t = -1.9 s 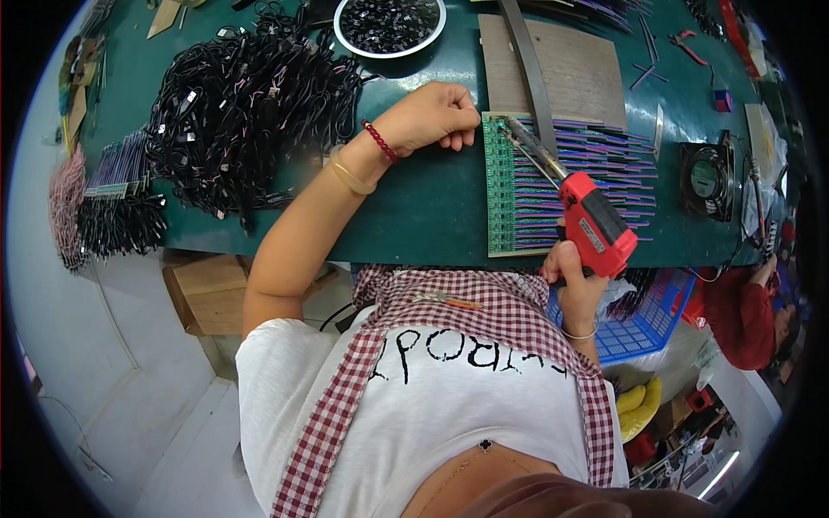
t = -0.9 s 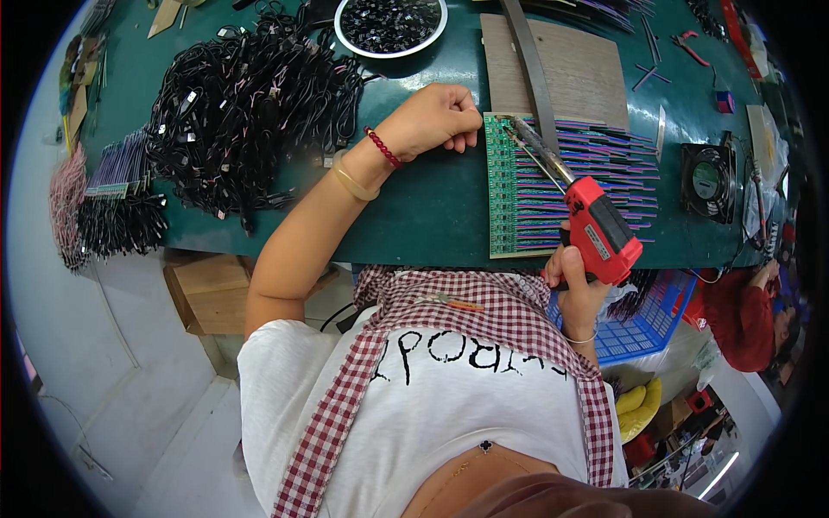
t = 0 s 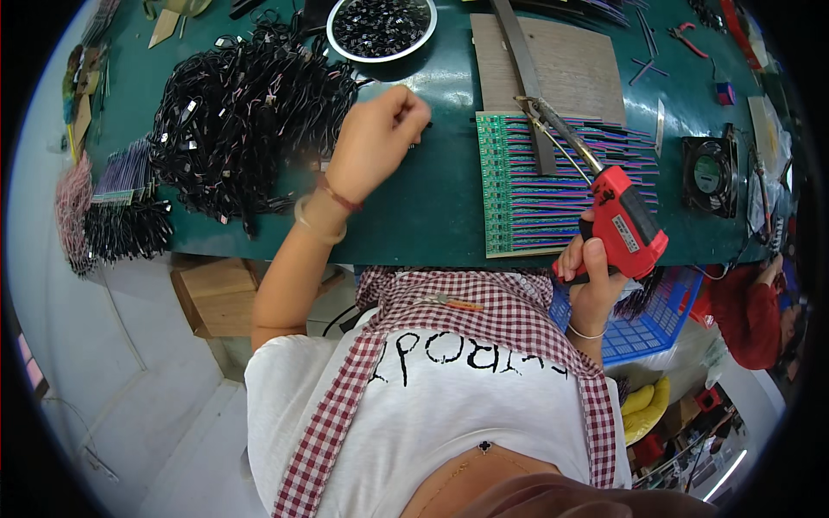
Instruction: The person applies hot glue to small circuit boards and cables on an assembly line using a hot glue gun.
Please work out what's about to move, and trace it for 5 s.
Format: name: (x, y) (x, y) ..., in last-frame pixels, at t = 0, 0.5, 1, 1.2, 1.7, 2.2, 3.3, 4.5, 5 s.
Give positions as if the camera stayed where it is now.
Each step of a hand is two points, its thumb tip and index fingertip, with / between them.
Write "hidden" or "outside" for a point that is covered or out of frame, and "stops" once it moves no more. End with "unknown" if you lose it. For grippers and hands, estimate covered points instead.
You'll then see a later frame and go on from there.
red soldering gun: (620, 214) (628, 206) (597, 205) (585, 202) (576, 201) (602, 230) (587, 226) (594, 231) (615, 227)
small black electronic component: hidden hidden (530, 241) (525, 237) (518, 234) (473, 120) (473, 121) (476, 121) hidden
left hand: (423, 118)/(417, 112) (465, 172)/(475, 163) (524, 237)/(523, 236) (515, 237)/(515, 229) (505, 227)/(503, 222) (476, 132)/(462, 138) (473, 133)/(462, 136) (476, 130)/(463, 135) (453, 131)/(440, 127)
right hand: (591, 238)/(587, 212) (580, 235)/(586, 202) (536, 243)/(561, 198) (532, 237)/(538, 231) (528, 236)/(533, 230) (568, 253)/(576, 225) (555, 252)/(562, 239) (561, 253)/(569, 228) (575, 246)/(584, 222)

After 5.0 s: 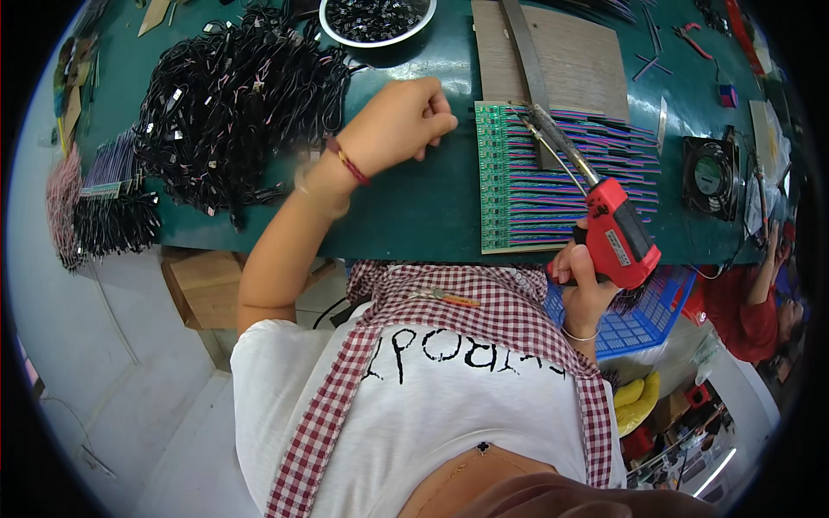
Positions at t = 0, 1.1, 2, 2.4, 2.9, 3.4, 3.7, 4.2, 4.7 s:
red soldering gun: (615, 225) (639, 212) (594, 204) (599, 237) (586, 239) stops
left hand: (451, 121)/(437, 117) (438, 119)/(436, 111) (495, 206)/(492, 208) (473, 133)/(465, 141) stops
right hand: (574, 244)/(583, 219) (595, 236)/(597, 203) (533, 238)/(555, 200) (568, 262)/(568, 227) (556, 264)/(554, 235) (550, 269)/(549, 248) (554, 265)/(554, 241) stops

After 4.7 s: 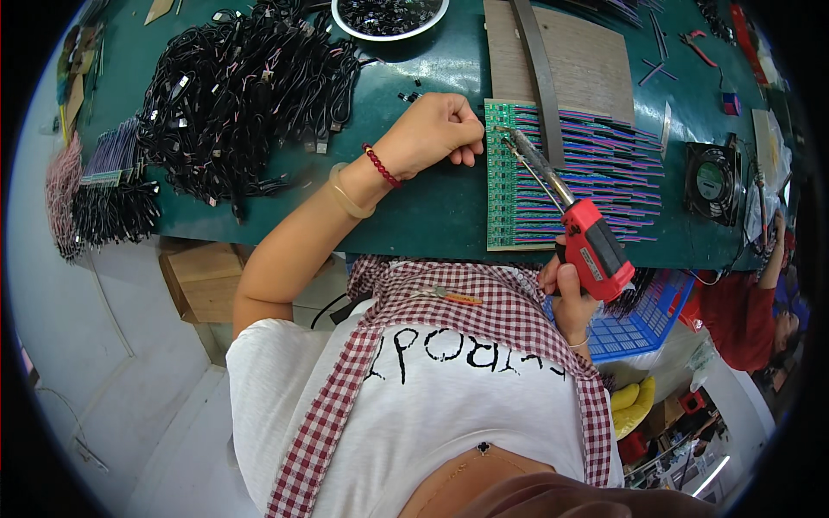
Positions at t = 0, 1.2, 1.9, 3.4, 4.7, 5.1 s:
red soldering gun: (591, 242) (744, 314) (733, 306) (586, 236) (593, 238) (583, 234)
left hand: (481, 130)/(475, 134) (457, 126)/(453, 131) (463, 131)/(456, 138) (481, 128)/(472, 136) stops
right hand: (561, 264)/(562, 235) (734, 297)/(734, 281) (719, 297)/(722, 281) (555, 262)/(556, 235) (564, 261)/(565, 233) (556, 257)/(556, 240)

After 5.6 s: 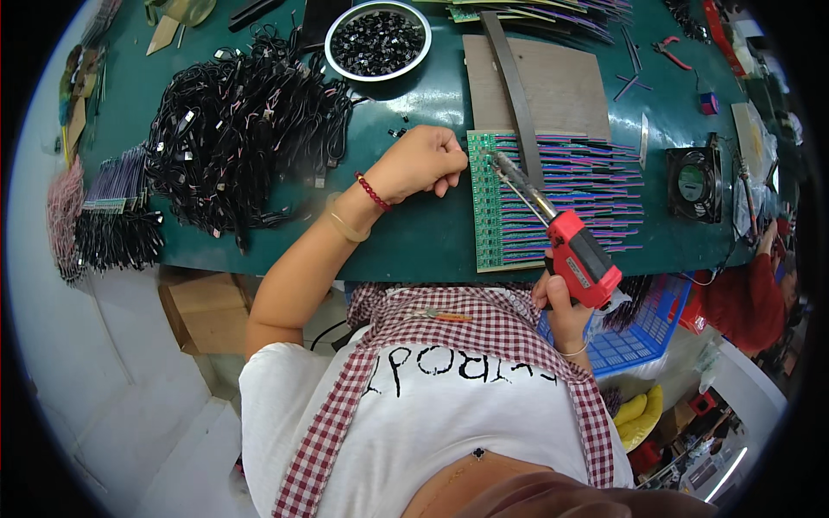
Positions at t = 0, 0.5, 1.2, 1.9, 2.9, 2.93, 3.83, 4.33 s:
red soldering gun: (576, 253) (578, 254) (593, 248) (595, 236) (629, 231) (629, 231) (652, 246) (607, 229)
right hand: (549, 277)/(551, 250) (549, 280)/(548, 278) (566, 272)/(566, 244) (570, 261)/(571, 248) (603, 253)/(595, 230) (607, 252)/(598, 229) (630, 266)/(621, 242) (558, 268)/(572, 232)

